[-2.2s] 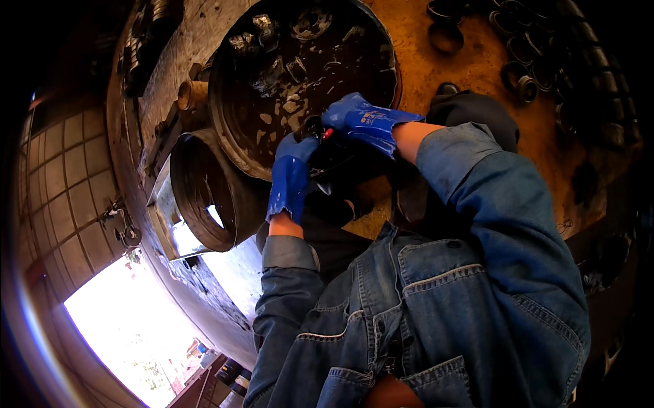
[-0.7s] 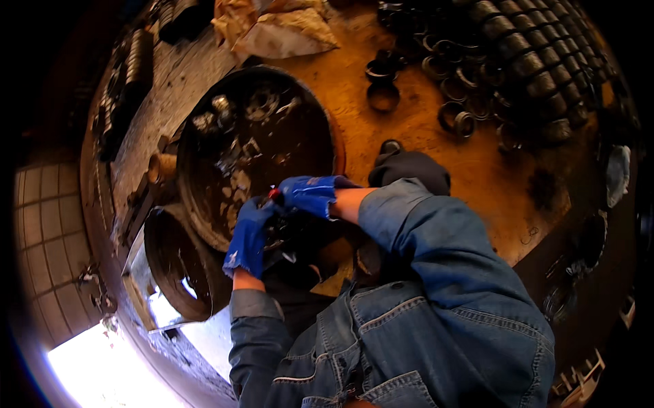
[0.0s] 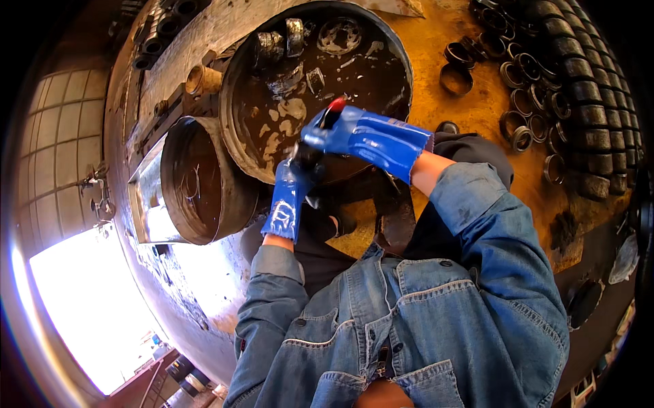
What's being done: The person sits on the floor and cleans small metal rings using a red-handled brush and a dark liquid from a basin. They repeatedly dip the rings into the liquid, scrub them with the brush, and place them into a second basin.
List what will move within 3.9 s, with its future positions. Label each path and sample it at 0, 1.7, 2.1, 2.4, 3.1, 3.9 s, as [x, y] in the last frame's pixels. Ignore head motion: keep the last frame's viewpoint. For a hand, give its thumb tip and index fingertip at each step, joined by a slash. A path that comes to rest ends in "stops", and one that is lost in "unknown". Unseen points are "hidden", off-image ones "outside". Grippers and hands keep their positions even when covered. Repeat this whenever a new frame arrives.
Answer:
red-tipped brush: [322, 126] [301, 154] [346, 110] [338, 116] [335, 108] [343, 107]
wide metal ring: [310, 165] [298, 174] [309, 151] [326, 143] [306, 150] [325, 142]
left hand: [317, 170]/[306, 158] [311, 158]/[302, 148] [311, 159]/[297, 138] [324, 144]/[313, 128] [302, 165]/[287, 154] [310, 142]/[304, 129]
right hand: [308, 137]/[318, 138] [297, 156]/[296, 146] [337, 113]/[345, 121] [333, 119]/[341, 122] [315, 114]/[328, 119] [330, 112]/[342, 115]

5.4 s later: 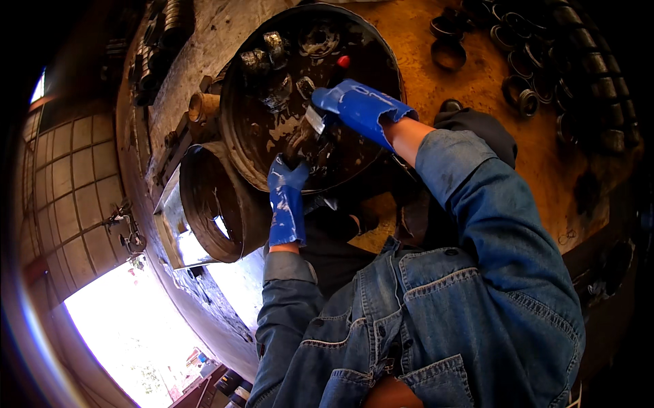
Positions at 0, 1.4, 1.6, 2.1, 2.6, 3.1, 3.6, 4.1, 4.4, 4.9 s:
red-tipped brush: [329, 94] [371, 128] stops
wide metal ring: [308, 156] [321, 146] [334, 146] [334, 148] [330, 151] [329, 151] [324, 156] [327, 153] [332, 149] [333, 148]
left hand: [307, 160]/[295, 157] [314, 151]/[314, 150] [325, 154]/[322, 151] [325, 150]/[324, 149] [321, 152]/[322, 148] [318, 153]/[319, 152] [313, 156]/[315, 156] [315, 155]/[317, 154] [322, 150]/[320, 152] [323, 149]/[321, 151]
right hand: [325, 97]/[329, 112] [359, 129]/[368, 126] stops

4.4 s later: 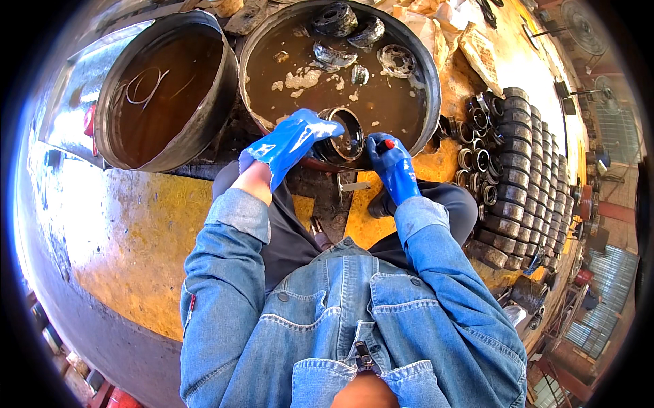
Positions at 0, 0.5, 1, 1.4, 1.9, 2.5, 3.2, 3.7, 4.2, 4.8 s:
red-tipped brush: [383, 147] [384, 148] [384, 147] [384, 147] [382, 147] [370, 144] [341, 135] [345, 145] [349, 151] [342, 162]
wide metal ring: [340, 135] [341, 135] [341, 136] [341, 135] [341, 136] [335, 132] [424, 70] hidden hidden hidden
left hand: [339, 129]/[319, 128] [340, 129]/[320, 127] [340, 130]/[319, 126] [338, 129]/[318, 123] [337, 129]/[320, 126] [334, 132]/[313, 133] [427, 68]/[414, 67] [384, 117]/[373, 104] [273, 66]/[281, 55] [269, 66]/[270, 58]
right hand: [373, 141]/[374, 139] [374, 141]/[374, 140] [373, 141]/[373, 140] [372, 141]/[373, 141] [371, 142]/[372, 141] [365, 143]/[366, 146] [352, 157]/[350, 153] [348, 148]/[349, 148] [347, 154]/[349, 155] [338, 159]/[339, 160]

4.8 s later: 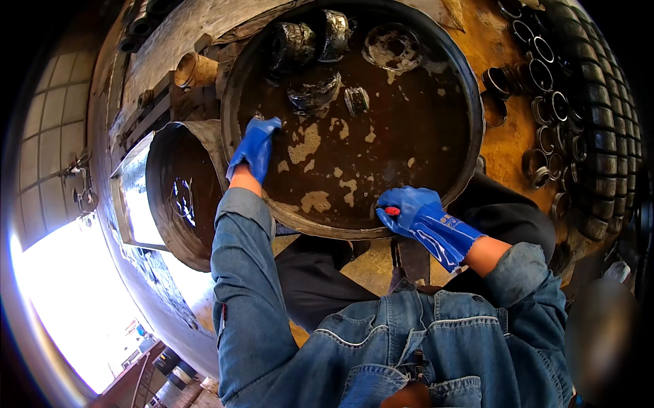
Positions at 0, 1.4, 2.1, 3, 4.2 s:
red-tipped brush: [391, 211] [388, 210] [390, 211] [375, 207] [383, 203]
shiny metal ring: [287, 47] [287, 47] [300, 38] [269, 125] hidden
left hand: [279, 125]/[277, 113] [282, 156]/[284, 154] [312, 57]/[282, 37] [275, 138]/[261, 106] [281, 167]/[280, 145]

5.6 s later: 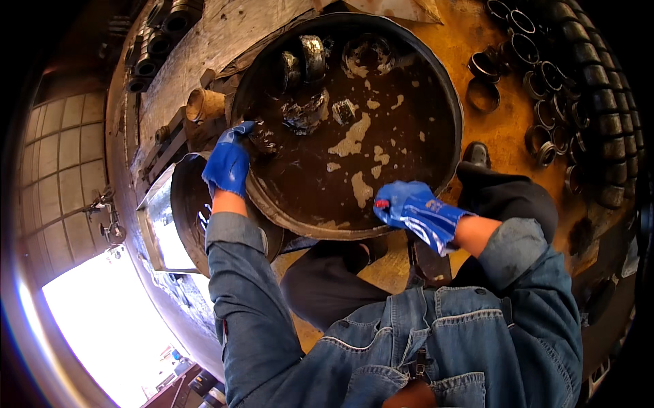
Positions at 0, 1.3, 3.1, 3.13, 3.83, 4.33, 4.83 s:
red-tipped brush: [382, 204] [378, 156] [394, 164] [396, 164] [362, 184] [354, 195] [383, 173]
shiny metal ring: [260, 140] [349, 185] [357, 205] [356, 205] [347, 192] [338, 204] [355, 190]
left hand: [240, 141]/[251, 128] [346, 182]/[342, 171] [353, 173]/[341, 178] [354, 172]/[343, 179] [348, 192]/[332, 176] [346, 188]/[338, 184] [351, 196]/[326, 188]
right hand: [381, 208]/[388, 207] [377, 164]/[374, 165] [368, 181]/[362, 191] [370, 180]/[362, 191] [367, 202]/[370, 200] [361, 211]/[365, 207] [373, 198]/[374, 200]

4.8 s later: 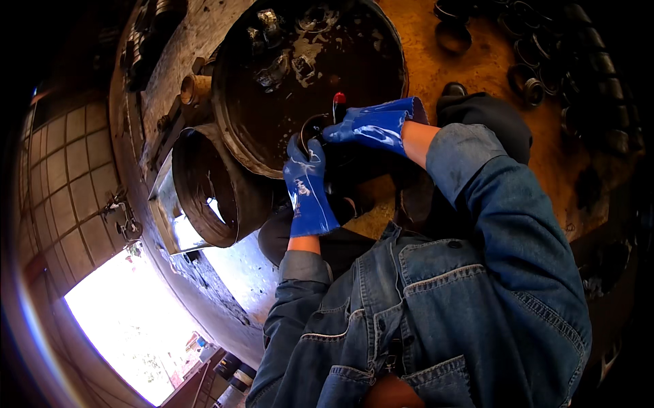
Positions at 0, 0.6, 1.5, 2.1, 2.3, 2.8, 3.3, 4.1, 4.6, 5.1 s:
red-tipped brush: [338, 112] [328, 139] [332, 98] [350, 82] [326, 93] [338, 91] [335, 106] [327, 74] [351, 85] [317, 84]
shiny metal ring: [321, 136] [321, 136] [301, 119] [324, 128] [312, 135] [315, 139] [315, 135] [319, 135] [298, 130] [292, 129]
left hand: [316, 140]/[295, 137] [314, 129]/[308, 126] [307, 127]/[296, 120] [311, 147]/[302, 126] [311, 143]/[303, 124] [301, 141]/[302, 121] [309, 142]/[304, 130] [286, 124]/[293, 120] [262, 134]/[274, 130] [265, 125]/[281, 114]
right hand: [328, 135]/[336, 140] [334, 151]/[338, 146] [319, 110]/[335, 121] [339, 89]/[349, 89] [316, 103]/[330, 109] [328, 101]/[341, 105] [327, 123]/[341, 120] [308, 92]/[328, 98] [340, 93]/[352, 99] [308, 113]/[318, 109]

